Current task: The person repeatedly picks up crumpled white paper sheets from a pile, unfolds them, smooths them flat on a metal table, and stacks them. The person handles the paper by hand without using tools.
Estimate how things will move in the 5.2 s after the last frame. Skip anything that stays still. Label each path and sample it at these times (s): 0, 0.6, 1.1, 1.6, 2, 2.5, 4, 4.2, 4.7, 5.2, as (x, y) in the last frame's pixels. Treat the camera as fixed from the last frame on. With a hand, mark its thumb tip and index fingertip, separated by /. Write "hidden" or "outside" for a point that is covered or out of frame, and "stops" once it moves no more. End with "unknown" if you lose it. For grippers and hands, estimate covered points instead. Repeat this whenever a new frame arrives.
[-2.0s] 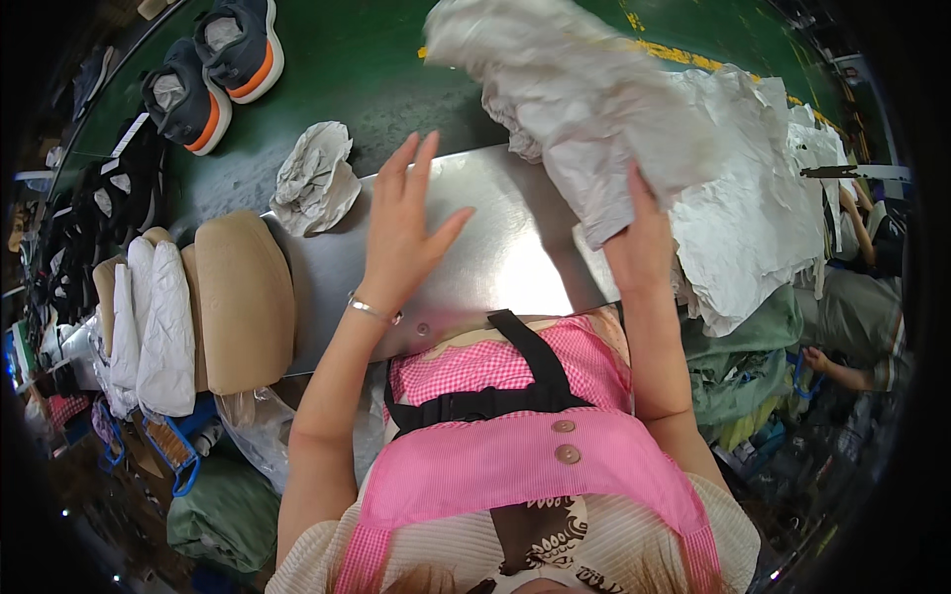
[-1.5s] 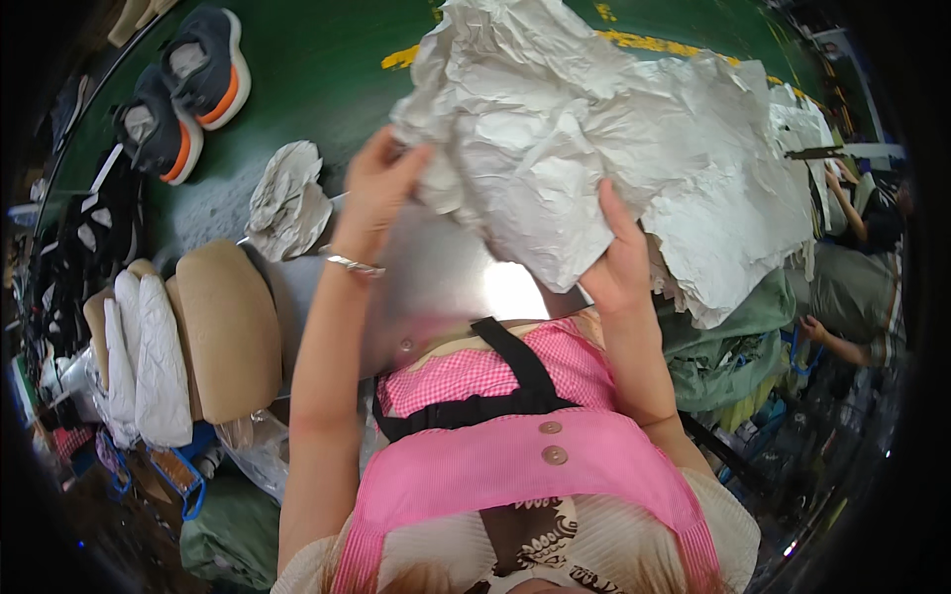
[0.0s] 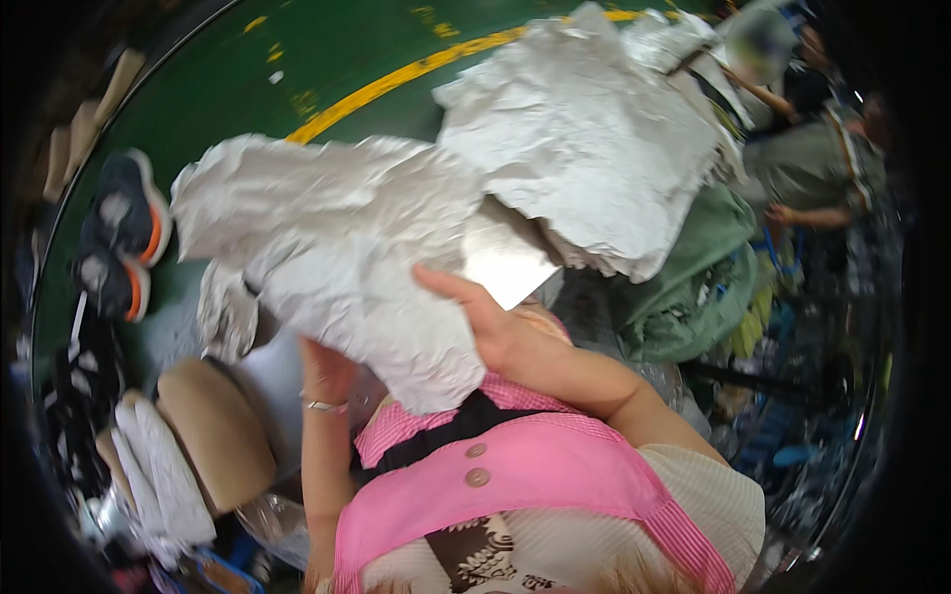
wrinkled white paper sheet: (345, 252) (348, 237) (376, 260) (361, 271) (363, 275) (368, 291) (359, 279) stops
left hand: (294, 314)/(330, 278) (276, 282)/(265, 261) (361, 286)/(347, 246) (398, 337)/(368, 288) (395, 339)/(369, 292) (391, 358)/(376, 310) (295, 278)/(273, 258) stops
right hand: (419, 267)/(373, 282) (425, 249)/(397, 246) (465, 310)/(461, 328) (409, 311)/(380, 283) (428, 303)/(399, 286) (381, 230)/(355, 203) (358, 275)/(342, 245) stops

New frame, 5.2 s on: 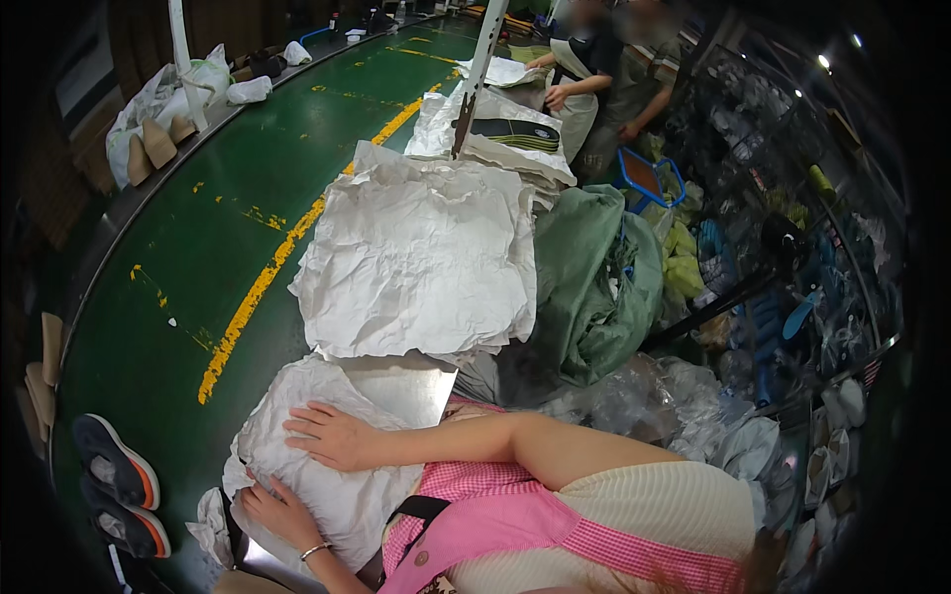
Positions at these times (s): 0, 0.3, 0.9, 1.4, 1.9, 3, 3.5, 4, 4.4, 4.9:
wrinkled white paper sheet: (316, 460) (319, 462) (321, 464) (327, 479) (328, 472) (327, 462) (339, 451) (337, 447) (325, 431) (318, 434)
left hand: (270, 480)/(246, 470) (272, 481)/(247, 472) (275, 487)/(256, 482) (261, 495)/(250, 485) (233, 486)/(224, 474) (302, 467)/(255, 460) (299, 472)/(257, 469) (288, 471)/(253, 459) (275, 457)/(239, 450) (311, 464)/(269, 443)
right hand: (316, 457)/(291, 441) (317, 458)/(293, 441) (319, 453)/(293, 438) (343, 450)/(312, 438) (343, 451)/(312, 439) (350, 455)/(317, 437) (394, 422)/(364, 404) (368, 448)/(341, 424) (338, 502)/(300, 477) (382, 430)/(356, 402)

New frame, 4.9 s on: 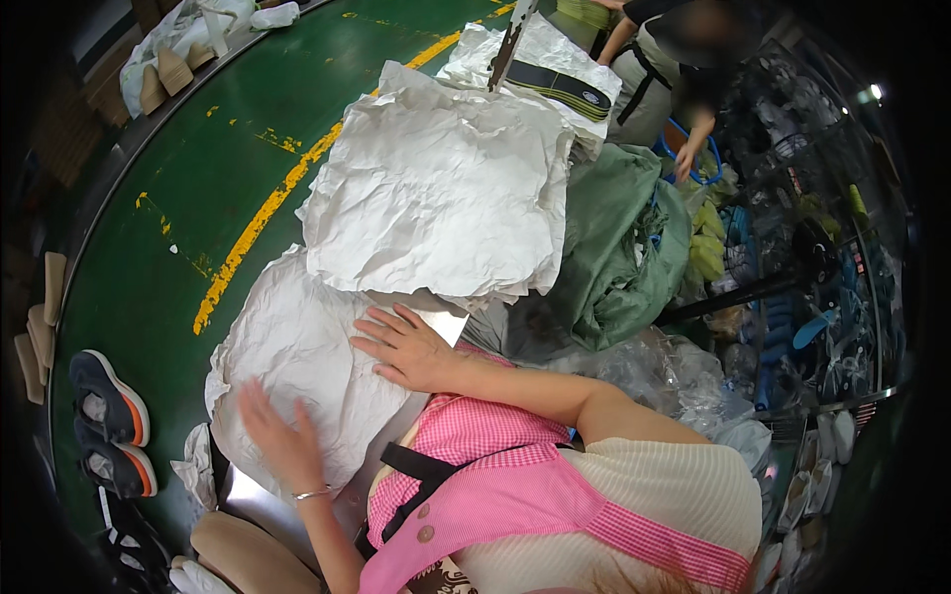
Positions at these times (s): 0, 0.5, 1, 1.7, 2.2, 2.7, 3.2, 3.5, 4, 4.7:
wrinkled white paper sheet: (312, 371) (304, 373) (304, 372) (299, 369) (293, 366) (164, 357) (177, 388) (179, 415) (153, 184) (448, 175)
left hand: (302, 403)/(260, 379) (390, 423)/(359, 381) (375, 425)/(358, 396) (350, 416)/(340, 385) (334, 407)/(321, 377) (179, 416)/(167, 398) (157, 454)/(161, 406) (158, 456)/(158, 411) (70, 271)/(96, 211) (390, 220)/(394, 241)
right hand: (379, 371)/(355, 340) (379, 370)/(355, 339) (377, 369)/(354, 338) (375, 370)/(351, 341) (369, 369)/(348, 336) (323, 438)/(282, 371) (307, 440)/(261, 380) (309, 397)/(257, 363) (397, 134)/(351, 63) (527, 284)/(513, 239)

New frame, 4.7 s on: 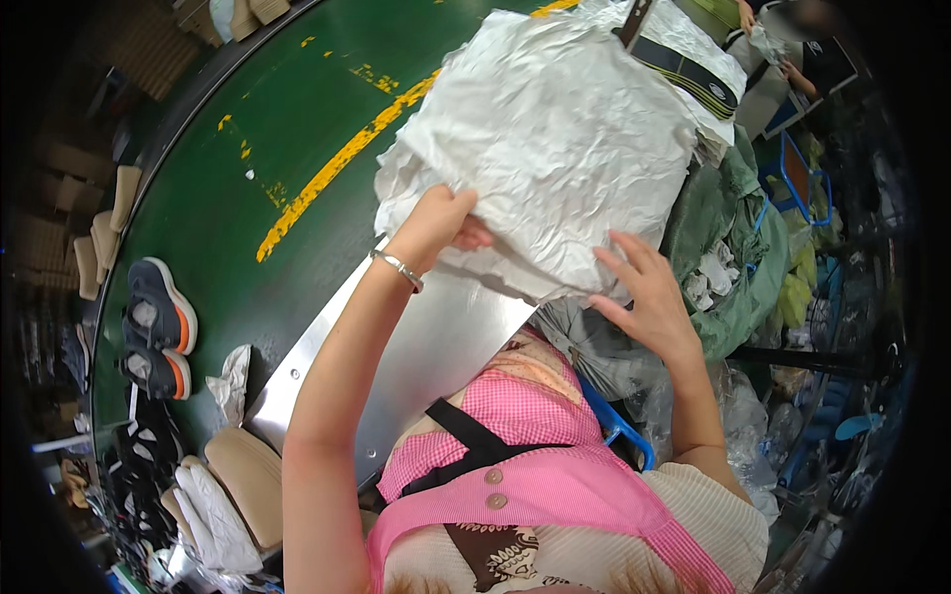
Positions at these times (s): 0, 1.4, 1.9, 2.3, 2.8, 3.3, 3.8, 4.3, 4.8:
wrinkled white paper sheet: (553, 148) (532, 178) stops
crumpled white paper sheet: (230, 386) (230, 386) (230, 386) (230, 386) (230, 386) (230, 386) (264, 338) (377, 335) (376, 334)
left hand: (479, 185)/(481, 207) (512, 160)/(506, 119) (512, 160)/(506, 119) (560, 222)/(545, 169) (555, 284)/(563, 236) (279, 367)/(241, 340) (272, 346)/(254, 336) (376, 341)/(363, 318) (384, 353)/(359, 328)
right hand: (610, 290)/(607, 238) (534, 171)/(541, 136) (534, 172)/(540, 139) (539, 169)/(542, 138) (549, 169)/(550, 136) (571, 151)/(567, 124) (529, 218)/(512, 180) (392, 369)/(382, 320) (394, 355)/(380, 316)

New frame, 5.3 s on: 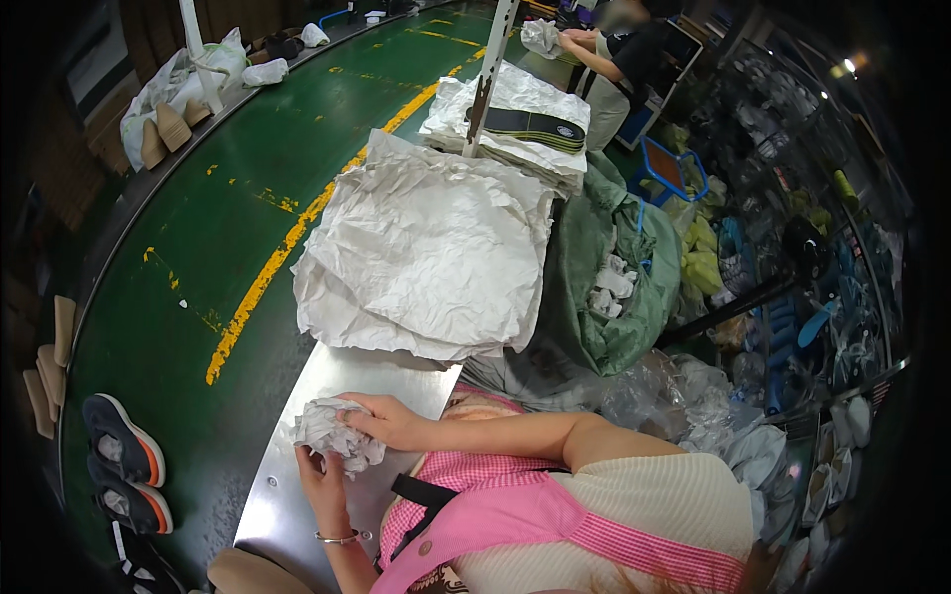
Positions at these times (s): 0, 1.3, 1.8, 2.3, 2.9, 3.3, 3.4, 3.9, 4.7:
crumpled white paper sheet: (339, 432) (327, 431) (325, 423) (307, 433) (289, 451) (313, 461) (310, 457) (286, 449) (317, 432)
left hand: (328, 449)/(310, 430) (268, 454)/(258, 442) (278, 464)/(273, 450) (233, 482)/(220, 470) (270, 455)/(259, 445) (278, 455)/(275, 446) (273, 458)/(270, 450) (242, 458)/(249, 451) (249, 488)/(204, 477)
right hand: (343, 413)/(327, 403) (342, 413)/(325, 390) (357, 372)/(343, 357) (354, 365)/(339, 351) (357, 440)/(338, 416) (324, 450)/(317, 427) (329, 446)/(320, 420) (340, 410)/(348, 415) (393, 358)/(396, 369)

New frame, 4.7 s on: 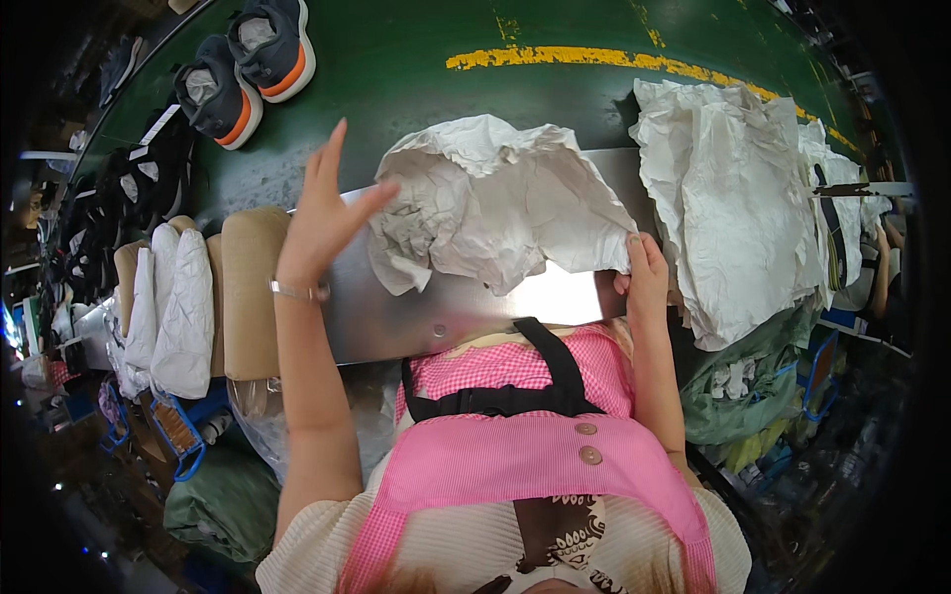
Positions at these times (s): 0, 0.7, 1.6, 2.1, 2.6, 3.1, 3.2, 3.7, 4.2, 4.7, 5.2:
crumpled white paper sheet: (498, 205) (443, 194) (525, 207) (490, 235) (496, 238) (490, 224) (487, 223) (471, 221) (474, 224) (513, 222) (496, 201)
left hand: (386, 183)/(343, 131) (250, 150)/(255, 124) (495, 215)/(484, 176) (485, 266)/(482, 219) (381, 256)/(367, 214) (360, 184)/(387, 164) (359, 178)/(387, 157) (311, 192)/(315, 174) (263, 218)/(242, 200) (344, 243)/(341, 216) (315, 214)/(343, 197)
right hand: (631, 235)/(622, 243) (626, 270)/(618, 278) (649, 291)/(639, 294) (491, 225)/(476, 197) (538, 182)/(544, 157) (526, 176)/(532, 150) (527, 171)/(532, 146) (522, 171)/(527, 148) (545, 156)/(549, 133) (460, 235)/(462, 192) (517, 213)/(513, 173)

